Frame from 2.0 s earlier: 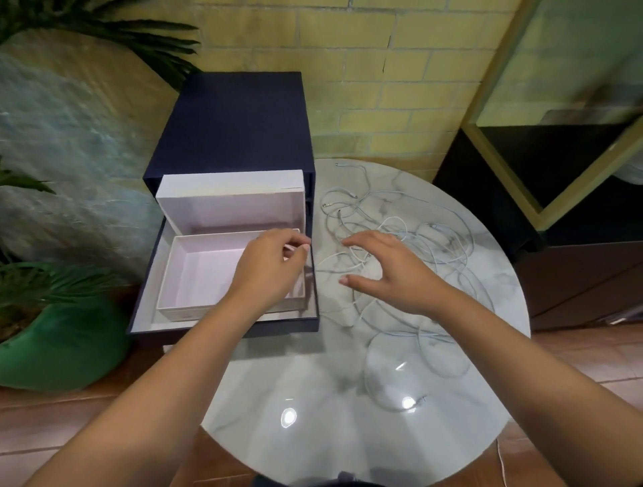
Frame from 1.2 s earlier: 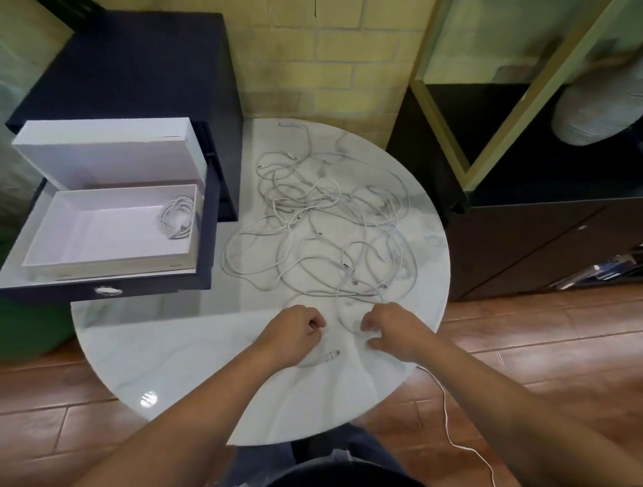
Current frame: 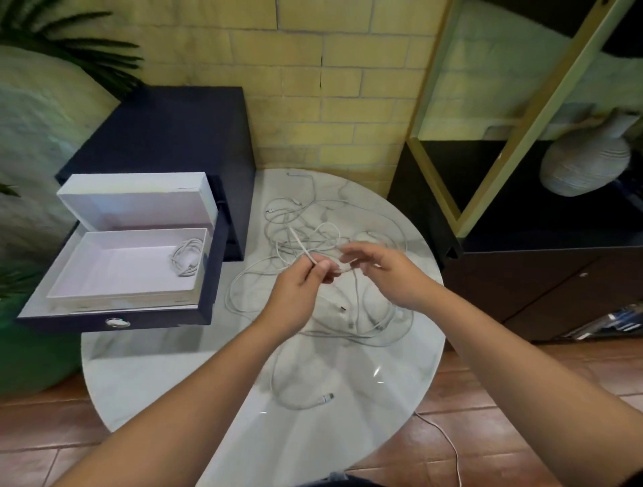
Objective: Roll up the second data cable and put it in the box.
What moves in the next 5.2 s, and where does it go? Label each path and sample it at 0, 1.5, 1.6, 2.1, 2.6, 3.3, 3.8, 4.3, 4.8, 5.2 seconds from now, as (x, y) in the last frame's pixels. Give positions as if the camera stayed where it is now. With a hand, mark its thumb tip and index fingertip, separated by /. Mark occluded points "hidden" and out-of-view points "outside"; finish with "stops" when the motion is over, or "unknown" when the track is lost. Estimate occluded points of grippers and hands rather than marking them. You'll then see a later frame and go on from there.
white data cable: (340, 276) (357, 238) (355, 238) (316, 292) (332, 270) (333, 274) (313, 287) (333, 292) (336, 282) (325, 257)
left hand: (323, 261)/(337, 267) (324, 253)/(335, 279) (320, 243)/(339, 266) (307, 240)/(323, 237) (313, 271)/(328, 283) (308, 230)/(337, 239) (306, 244)/(311, 213) (327, 294)/(324, 272) (332, 284)/(314, 299) (307, 256)/(322, 274)
right hand: (363, 266)/(339, 248) (370, 227)/(366, 227) (367, 232)/(368, 229) (316, 302)/(307, 300) (340, 251)/(340, 257) (347, 248)/(346, 268) (306, 320)/(304, 321) (344, 298)/(336, 292) (339, 275)/(332, 273) (326, 257)/(331, 263)

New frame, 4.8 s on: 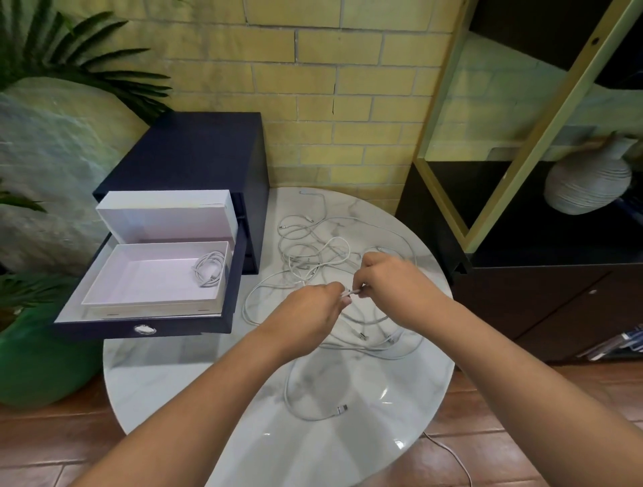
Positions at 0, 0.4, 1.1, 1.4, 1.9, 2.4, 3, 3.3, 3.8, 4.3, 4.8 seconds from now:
white data cable: (351, 294) (341, 270) (330, 267) (318, 276) (334, 281) (323, 272) (324, 297) (329, 297) (326, 301) (325, 297) (326, 289)
left hand: (349, 293)/(332, 308) (327, 266)/(341, 284) (324, 245)/(337, 224) (315, 266)/(325, 245) (326, 290)/(335, 301) (323, 257)/(328, 233) (331, 302)/(338, 289) (335, 303)/(338, 313) (336, 286)/(346, 312) (320, 274)/(325, 303) (322, 261)/(320, 277)
right hand: (355, 286)/(349, 284) (343, 268)/(348, 274) (334, 277)/(335, 297) (326, 306)/(332, 317) (355, 251)/(357, 254) (327, 312)/(328, 332) (345, 294)/(344, 301) (340, 286)/(338, 283) (337, 277)/(331, 271) (326, 310)/(324, 285) (328, 290)/(329, 273)

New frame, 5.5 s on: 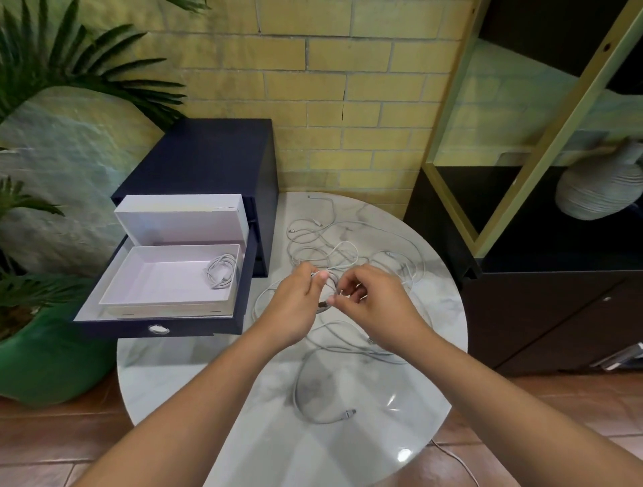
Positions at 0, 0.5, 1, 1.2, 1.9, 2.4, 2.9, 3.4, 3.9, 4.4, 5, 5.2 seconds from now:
white data cable: (329, 290) (331, 295) (330, 291) (325, 301) (338, 310) (330, 312) (333, 299) (336, 299) (327, 285) (324, 295) (327, 305) (329, 298)
left hand: (324, 266)/(324, 281) (331, 279)/(329, 287) (331, 269)/(331, 284) (329, 270)/(329, 290) (331, 281)/(329, 309) (334, 282)/(318, 308) (331, 266)/(335, 300) (335, 272)/(334, 274) (323, 265)/(322, 279) (323, 277)/(321, 286) (327, 283)/(319, 300) (330, 280)/(326, 294)
right hand: (328, 298)/(338, 294) (339, 294)/(338, 285) (333, 290)/(328, 303) (327, 313)/(332, 324) (348, 288)/(341, 303) (349, 272)/(344, 282) (333, 303)/(331, 288) (337, 300)/(330, 280) (328, 298)/(333, 300) (337, 290)/(333, 302) (342, 280)/(342, 281) (343, 278)/(338, 276)

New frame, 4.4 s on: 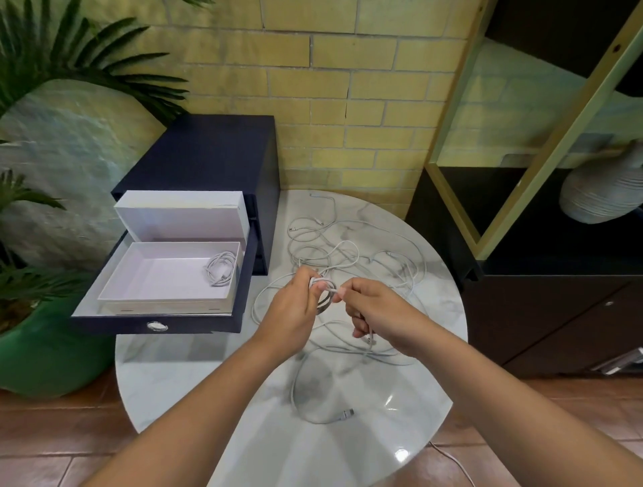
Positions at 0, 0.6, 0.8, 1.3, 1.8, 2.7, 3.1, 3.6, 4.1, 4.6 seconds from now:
white data cable: (323, 295) (327, 305) (329, 299) (328, 293) (341, 304) (333, 305) (334, 303) (334, 300) (336, 303) (338, 293)
left hand: (323, 277)/(321, 286) (327, 283)/(319, 300) (330, 280)/(326, 294) (324, 270)/(338, 275) (333, 295)/(337, 284) (326, 285)/(315, 308) (331, 284)/(329, 295) (329, 277)/(326, 282) (328, 280)/(328, 293) (330, 273)/(337, 286)
right hand: (337, 291)/(333, 303) (342, 280)/(342, 281) (343, 279)/(339, 276) (338, 293)/(335, 283) (349, 302)/(337, 299) (343, 305)/(332, 272) (343, 300)/(347, 282) (349, 293)/(349, 305) (350, 284)/(352, 286) (343, 293)/(347, 287)

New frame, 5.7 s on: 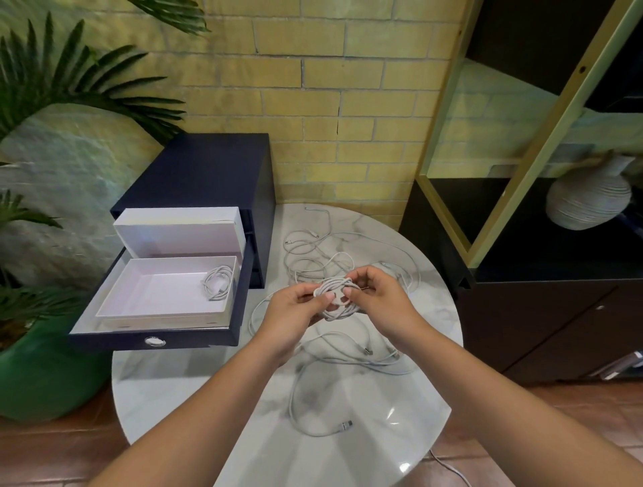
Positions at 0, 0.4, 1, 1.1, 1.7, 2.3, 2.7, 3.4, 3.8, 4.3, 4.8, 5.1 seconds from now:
white data cable: (337, 298) (335, 302) (330, 301) (328, 298) (329, 297) (336, 311) (329, 301) (326, 309) (327, 307) (319, 308) (286, 308) (239, 288)
left hand: (333, 294)/(335, 288) (330, 291)/(337, 302) (321, 277)/(314, 305) (319, 273)/(315, 302) (316, 272)/(320, 298) (336, 283)/(337, 299) (318, 270)/(322, 288) (323, 291)/(324, 297) (324, 299)/(324, 289) (316, 291)/(311, 291) (276, 295)/(283, 289) (228, 275)/(231, 266)
right hand: (345, 289)/(344, 282) (339, 295)/(340, 286) (331, 286)/(337, 286) (331, 287)/(335, 284) (328, 287)/(338, 282) (332, 300)/(338, 291) (334, 288)/(332, 280) (328, 300)/(333, 287) (331, 300)/(330, 285) (319, 310)/(324, 289) (288, 302)/(290, 289) (246, 291)/(247, 280)

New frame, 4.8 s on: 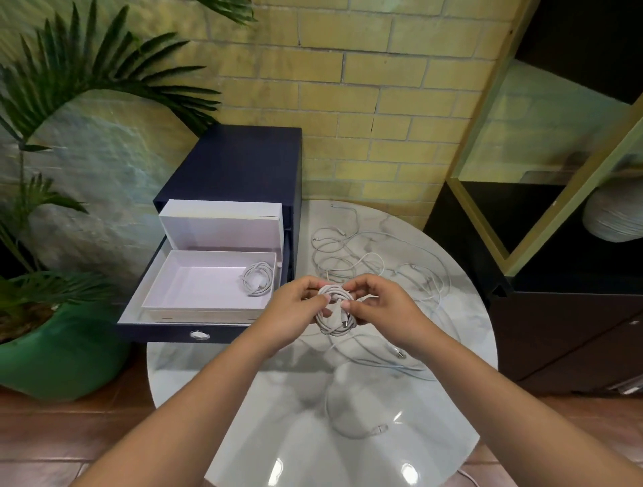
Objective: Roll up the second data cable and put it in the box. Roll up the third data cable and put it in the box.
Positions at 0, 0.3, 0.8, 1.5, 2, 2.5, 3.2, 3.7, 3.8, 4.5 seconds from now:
white data cable: (335, 309) (287, 286) (247, 268) (259, 275) stops
white data cable: (382, 356) (382, 356) (382, 356) (382, 356) (382, 356) (382, 356) (354, 357) (362, 322) (363, 318) (372, 276)
left hand: (326, 296)/(333, 290) (278, 273)/(281, 265) (226, 265)/(228, 262) (246, 272)/(240, 269) (241, 260)/(241, 257) (329, 271)/(331, 272) (333, 355)/(329, 349) (364, 305)/(367, 300) (368, 299)/(372, 295) (357, 328)/(355, 350)
right hand: (340, 304)/(343, 291) (297, 291)/(298, 279) (266, 282)/(273, 258) (265, 294)/(270, 269) (268, 291)/(273, 266) (363, 294)/(359, 287) (412, 351)/(405, 346) (412, 324)/(399, 320) (410, 314)/(399, 303) (459, 259)/(458, 248)

